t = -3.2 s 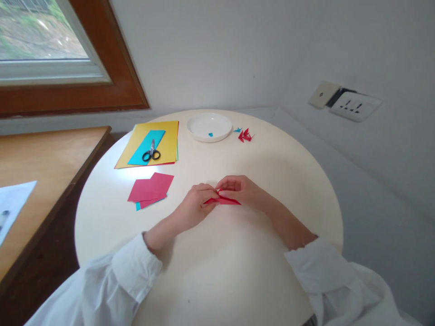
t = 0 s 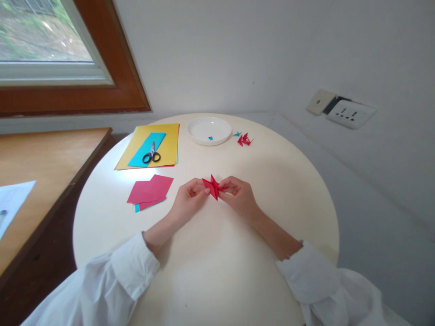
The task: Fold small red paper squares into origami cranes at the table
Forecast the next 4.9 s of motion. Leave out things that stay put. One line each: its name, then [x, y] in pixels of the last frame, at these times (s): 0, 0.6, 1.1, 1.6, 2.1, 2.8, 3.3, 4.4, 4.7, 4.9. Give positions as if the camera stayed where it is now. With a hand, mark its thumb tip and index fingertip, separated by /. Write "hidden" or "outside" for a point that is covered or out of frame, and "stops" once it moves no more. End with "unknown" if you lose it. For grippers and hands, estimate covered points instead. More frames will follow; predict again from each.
right hand: [214, 192]/[219, 190] [211, 190]/[218, 180] [213, 189]/[220, 186] [213, 188]/[216, 191] [214, 186]/[217, 188] [217, 185]/[221, 186] [216, 186]/[220, 187] stops

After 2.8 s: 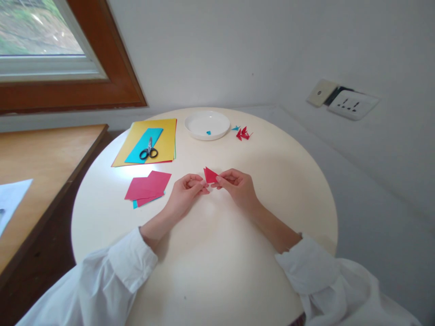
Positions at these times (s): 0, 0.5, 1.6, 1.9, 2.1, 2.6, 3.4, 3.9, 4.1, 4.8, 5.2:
left hand: [208, 181]/[204, 182] [211, 183]/[209, 188] [211, 184]/[209, 187] [211, 183]/[207, 189] [211, 183]/[206, 190] [211, 184]/[208, 189] [211, 184]/[210, 189] [210, 183]/[208, 187] [210, 183]/[208, 187] [213, 187]/[205, 196] [212, 188]/[207, 196]
right hand: [214, 178]/[219, 180] [213, 179]/[218, 181] [212, 182]/[216, 183] [212, 181]/[215, 183] [212, 182]/[216, 183] [211, 181]/[215, 182] [211, 183]/[215, 183] [211, 182]/[216, 178] [212, 182]/[215, 178] [211, 184]/[210, 184] [212, 185]/[211, 188]

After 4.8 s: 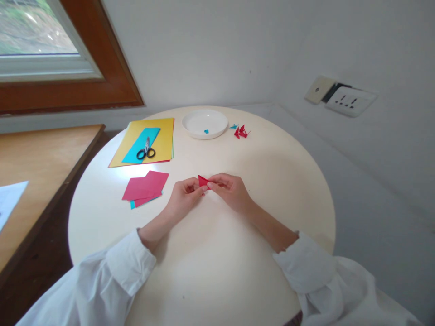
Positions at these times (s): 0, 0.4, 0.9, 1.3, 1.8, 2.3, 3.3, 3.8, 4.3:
red origami paper: [203, 181] [205, 184] [207, 185] [209, 183] [209, 184] [211, 184] [213, 182] [213, 181] [210, 185]

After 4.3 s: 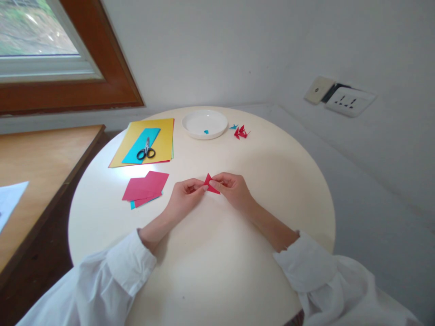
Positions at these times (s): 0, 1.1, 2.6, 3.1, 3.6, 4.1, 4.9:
left hand: [211, 186]/[209, 190] [205, 182]/[204, 184] [210, 185]/[205, 190] [205, 181]/[204, 183] [206, 184]/[206, 179] stops

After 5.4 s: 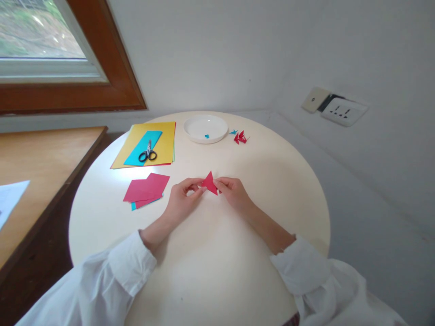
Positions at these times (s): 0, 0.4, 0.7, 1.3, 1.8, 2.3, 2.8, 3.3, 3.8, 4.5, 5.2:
red origami paper: [209, 183] [209, 185] [209, 184] [203, 191] [204, 187] [207, 187] [206, 186] [206, 187] [207, 188] [207, 186] [211, 187]
left hand: [206, 188]/[205, 182] [205, 187]/[207, 182] [206, 188]/[207, 182] [198, 188]/[205, 188] [204, 184]/[201, 179] [207, 187]/[207, 182] [208, 189]/[208, 183] [210, 190]/[210, 185] [207, 191]/[209, 186] [206, 189]/[204, 189] [206, 192]/[207, 192]
right hand: [214, 181]/[217, 192] [213, 182]/[214, 192] [212, 182]/[211, 191] [211, 187]/[210, 176] [211, 187]/[210, 183] [208, 192]/[208, 185] [209, 190]/[207, 186] [210, 187]/[209, 186] [210, 185]/[210, 187] [206, 191]/[208, 187] [208, 190]/[208, 189]

